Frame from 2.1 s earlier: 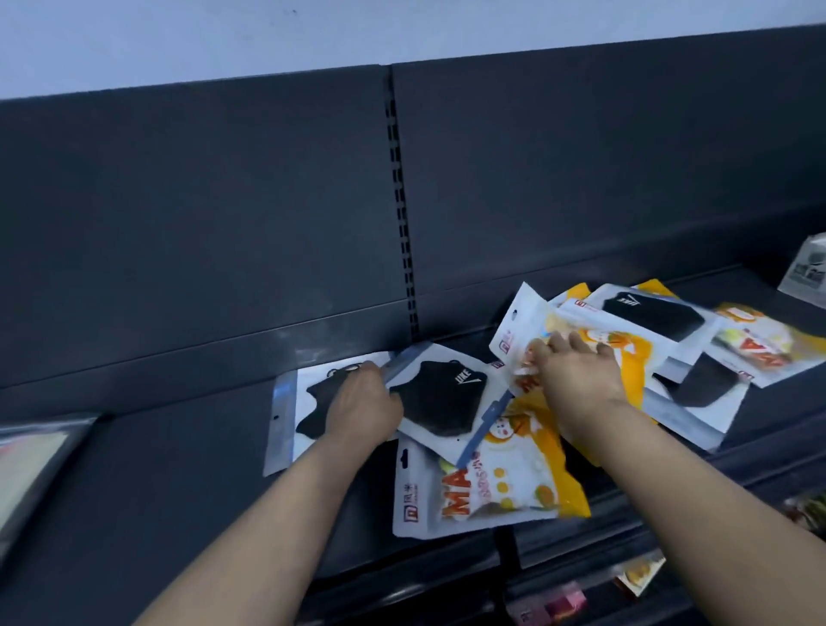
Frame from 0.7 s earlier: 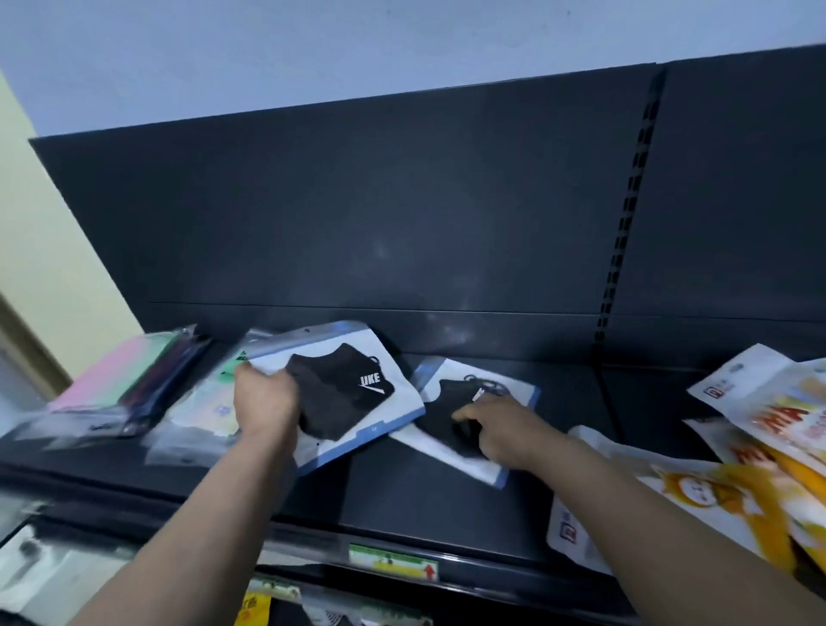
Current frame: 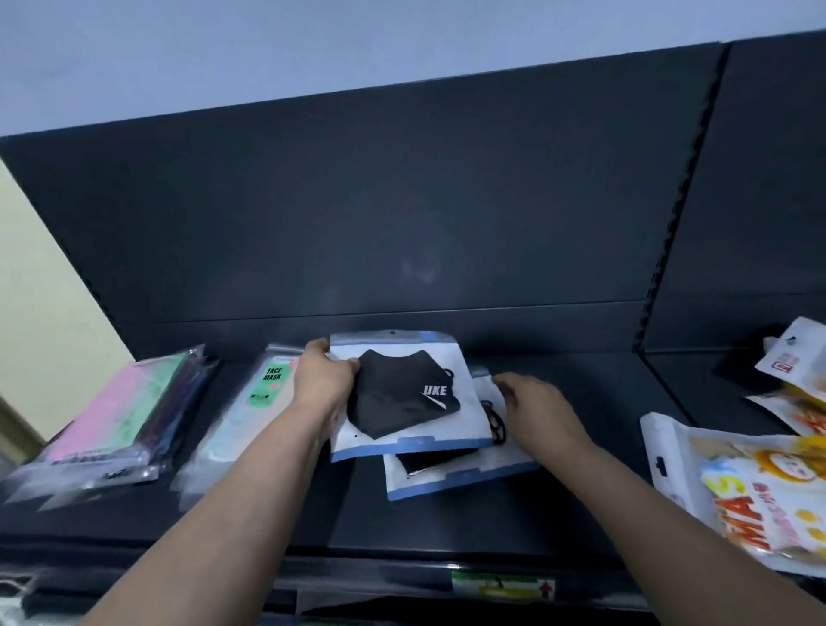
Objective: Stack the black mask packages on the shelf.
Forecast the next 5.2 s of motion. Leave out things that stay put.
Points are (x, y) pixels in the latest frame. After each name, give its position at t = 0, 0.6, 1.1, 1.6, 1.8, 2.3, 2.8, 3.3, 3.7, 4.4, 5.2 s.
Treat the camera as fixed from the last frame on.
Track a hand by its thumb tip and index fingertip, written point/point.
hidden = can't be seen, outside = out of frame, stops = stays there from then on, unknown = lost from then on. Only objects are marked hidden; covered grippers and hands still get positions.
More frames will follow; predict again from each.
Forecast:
black mask package: (400, 394) (448, 420) (462, 404) stops
black mask package: outside outside outside outside outside outside outside outside (796, 372) (785, 358) (520, 517)
yellow mask package: (800, 361) (800, 361) (800, 361) (800, 361) (817, 381) (737, 375) (816, 377) (816, 377) (816, 377) (816, 377) hidden
left hand: (359, 359)/(333, 341) (465, 444)/(456, 405) (647, 418)/(645, 393) outside outside outside outside outside outside outside (591, 589)/(539, 577)
right hand: (509, 398)/(490, 376) (511, 428)/(499, 418) (764, 469)/(718, 423) outside outside outside outside outside outside outside outside

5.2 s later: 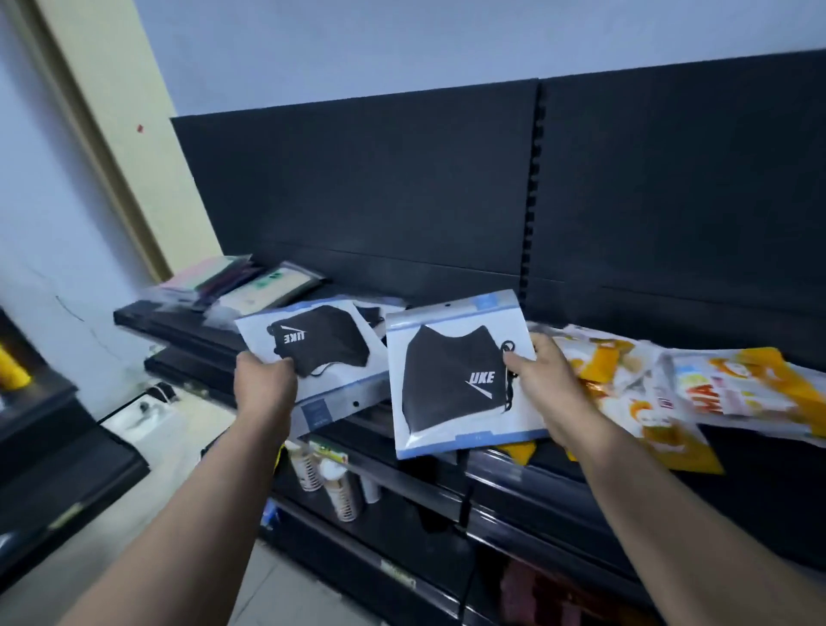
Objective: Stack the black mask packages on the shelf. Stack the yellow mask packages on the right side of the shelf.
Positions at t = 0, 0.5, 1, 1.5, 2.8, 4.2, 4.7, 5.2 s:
black mask package: (320, 355) (303, 346) (351, 316) (308, 321) hidden hidden hidden hidden
black mask package: (458, 377) (396, 332) (411, 296) (352, 318) stops
yellow mask package: hidden hidden hidden hidden (533, 347) (501, 274) (502, 281) (474, 263)
yellow mask package: hidden hidden hidden hidden hidden (562, 353) (524, 344) (542, 368)
left hand: (294, 362)/(282, 355) (259, 341)/(257, 334) (332, 305)/(318, 292) (298, 279)/(310, 272) (619, 368)/(607, 341) (468, 279)/(483, 271) (465, 286)/(485, 276) (442, 276)/(459, 264)
right hand: (506, 353)/(501, 342) (437, 329)/(441, 321) (442, 298)/(439, 285) (377, 306)/(386, 276) (647, 433)/(640, 423) (529, 378)/(565, 346) (528, 386)/(508, 351) (485, 397)/(459, 373)

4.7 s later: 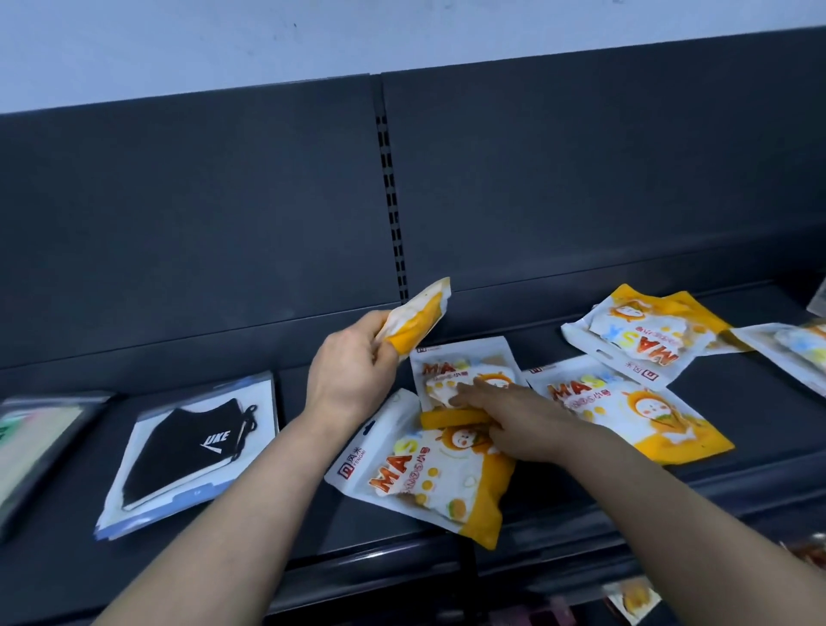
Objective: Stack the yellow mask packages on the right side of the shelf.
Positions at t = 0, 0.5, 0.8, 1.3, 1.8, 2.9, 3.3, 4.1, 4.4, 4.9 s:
yellow mask package: (426, 471) (399, 465) (392, 474) (591, 367) (564, 332) (479, 355) stops
yellow mask package: (416, 318) (381, 308) (330, 299) (495, 323) (483, 366) (466, 389) stops
yellow mask package: (465, 378) (496, 404) stops
yellow mask package: (629, 413) (629, 413) (629, 413) (629, 413) (629, 413) (661, 419) (656, 406) (630, 348) (639, 380) (639, 380)
yellow mask package: (639, 336) (639, 336) (639, 336) (639, 336) (639, 336) (651, 334) (649, 324) (698, 267) (640, 332) (619, 332)
yellow mask package: (794, 351) (794, 351) (794, 351) (794, 351) (794, 351) (794, 351) (794, 351) (794, 351) (794, 351) outside
left hand: (384, 341)/(400, 319) (360, 341)/(373, 317) (318, 345)/(325, 314) (480, 360)/(505, 321) (483, 401)/(467, 346) (650, 406)/(630, 367) (645, 398)/(604, 369) (630, 369)/(580, 346) (569, 313)/(555, 272) (607, 345)/(590, 329)
right hand: (488, 422)/(446, 393) (461, 464)/(417, 450) (478, 451)/(423, 439) (639, 390)/(597, 349) (627, 362)/(586, 307) (729, 378)/(680, 332) (696, 361)/(655, 336) (734, 288)/(701, 274) (660, 342)/(625, 326) (771, 352)/(745, 320)

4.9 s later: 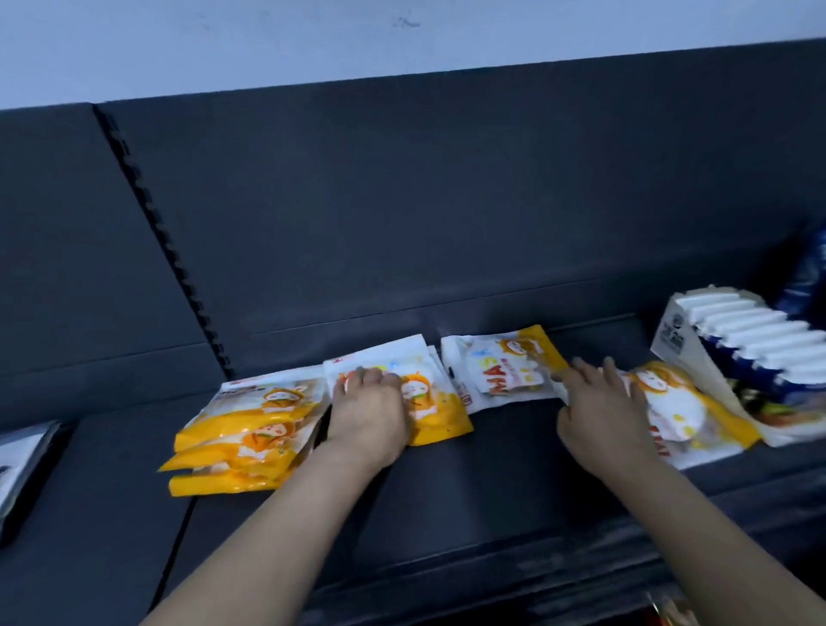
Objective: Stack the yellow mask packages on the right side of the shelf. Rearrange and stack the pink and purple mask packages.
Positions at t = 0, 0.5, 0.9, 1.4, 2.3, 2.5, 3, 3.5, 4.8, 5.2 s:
yellow mask package: (503, 367) (503, 367) (503, 367) (503, 367) (564, 405) (568, 414) (544, 395) (416, 330) (354, 372) (354, 372)
yellow mask package: (678, 413) (598, 418) (604, 382) (597, 361) (489, 326) (484, 327) (411, 370) (386, 388) hidden hidden
left hand: (400, 397)/(396, 376) (552, 386)/(541, 362) (636, 416)/(603, 368) (574, 388)/(597, 333) (465, 371)/(459, 312) (463, 376)/(454, 323) (410, 422)/(404, 357) (251, 402)/(243, 380) outside outside
right hand: (569, 407)/(556, 368) (660, 432)/(638, 398) (672, 428)/(642, 393) (678, 380)/(655, 337) (568, 423)/(537, 383) (569, 437)/(542, 381) (558, 430)/(538, 375) (424, 363)/(431, 310) (44, 520)/(10, 513) (2, 540)/outside

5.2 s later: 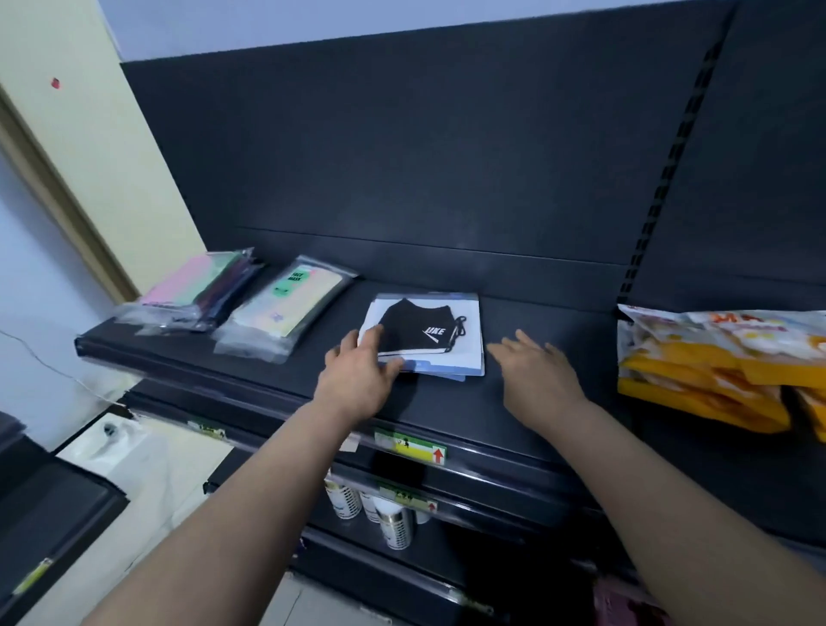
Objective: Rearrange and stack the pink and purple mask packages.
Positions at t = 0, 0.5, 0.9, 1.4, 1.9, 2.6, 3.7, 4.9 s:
black mask package: (422, 330) (442, 331) (513, 345) (556, 349) stops
stack of pastel mask packages with green label: (284, 305) (284, 305) (284, 305) (309, 305) (326, 318) (423, 330) (447, 338) (447, 338)
pink and green mask package: (187, 284) (187, 284) (187, 284) (187, 284) (187, 284) (187, 284) (265, 303) (249, 235)
left hand: (399, 357)/(379, 329) (428, 326)/(403, 307) (487, 333)/(473, 316) (289, 293)/(287, 280) (293, 297)/(287, 284) (314, 287)/(318, 271) (247, 284)/(263, 265) (211, 251)/(219, 240)
right hand: (515, 372)/(491, 343) (473, 341)/(469, 330) (534, 338)/(529, 331) (344, 330)/(340, 314) (309, 312)/(310, 303) (357, 312)/(349, 296) (258, 305)/(257, 294) (315, 318)/(284, 288)

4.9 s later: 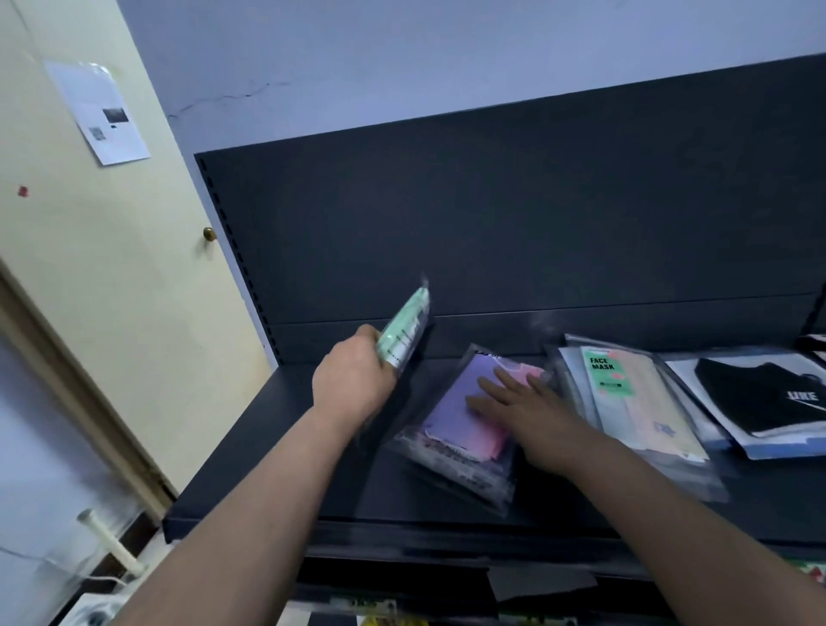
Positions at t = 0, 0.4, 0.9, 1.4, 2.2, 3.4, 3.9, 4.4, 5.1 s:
pink and green mask package: (403, 329) (353, 330) (346, 381) (347, 375) (348, 365) stops
purple and pink mask package: (475, 416) (457, 361) (445, 381) (336, 374) (324, 395) (337, 399) stops
purple and pink mask package: hidden (445, 424) (445, 424) (445, 424) (445, 424) (504, 431) (505, 433) (341, 370) (313, 423)
pink and blue mask package: hidden hidden hidden hidden hidden hidden hidden (502, 423) (482, 420)
left hand: (379, 358)/(379, 342) (313, 356)/(320, 333) (334, 410)/(352, 387) (239, 346)/(249, 322) (323, 405)/(336, 384) (452, 433)/(478, 404) (463, 421)/(502, 410) (317, 392)/(338, 361) (327, 458)/(339, 426)
right hand: (530, 418)/(467, 387) (484, 363)/(478, 360) (433, 397)/(435, 381) (351, 401)/(338, 381) (391, 414)/(383, 386) (558, 448)/(551, 451) (561, 477)/(544, 447) (441, 432)/(430, 382) (477, 446)/(484, 405)

